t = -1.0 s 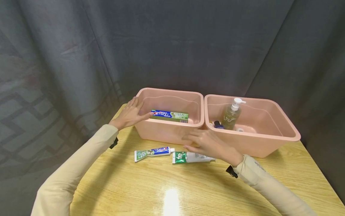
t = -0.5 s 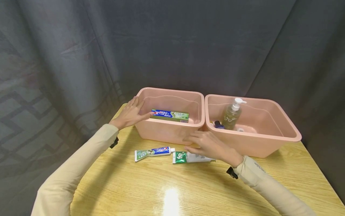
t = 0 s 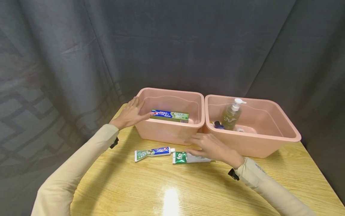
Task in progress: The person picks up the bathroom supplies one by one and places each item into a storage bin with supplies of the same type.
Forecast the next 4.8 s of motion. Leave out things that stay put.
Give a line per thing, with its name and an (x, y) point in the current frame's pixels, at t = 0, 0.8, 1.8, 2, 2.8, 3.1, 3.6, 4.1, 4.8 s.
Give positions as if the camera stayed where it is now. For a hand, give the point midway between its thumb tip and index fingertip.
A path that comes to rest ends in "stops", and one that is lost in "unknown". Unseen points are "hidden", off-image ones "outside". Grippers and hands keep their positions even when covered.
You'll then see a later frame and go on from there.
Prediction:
right hand: (188, 149) (192, 151) (194, 158) (194, 158) stops

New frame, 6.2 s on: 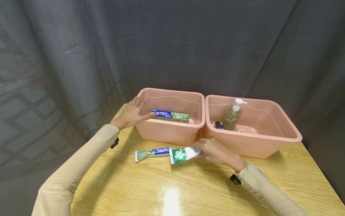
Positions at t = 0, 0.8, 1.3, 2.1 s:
green and white toothpaste tube: (190, 152) (190, 147) (189, 144) (188, 141)
right hand: (196, 153) (197, 148) (195, 145) (195, 142)

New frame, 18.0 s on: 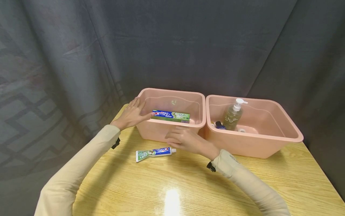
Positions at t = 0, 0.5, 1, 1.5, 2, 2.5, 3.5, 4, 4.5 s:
right hand: (168, 143) (167, 145) (166, 148) (165, 150) (163, 152) stops

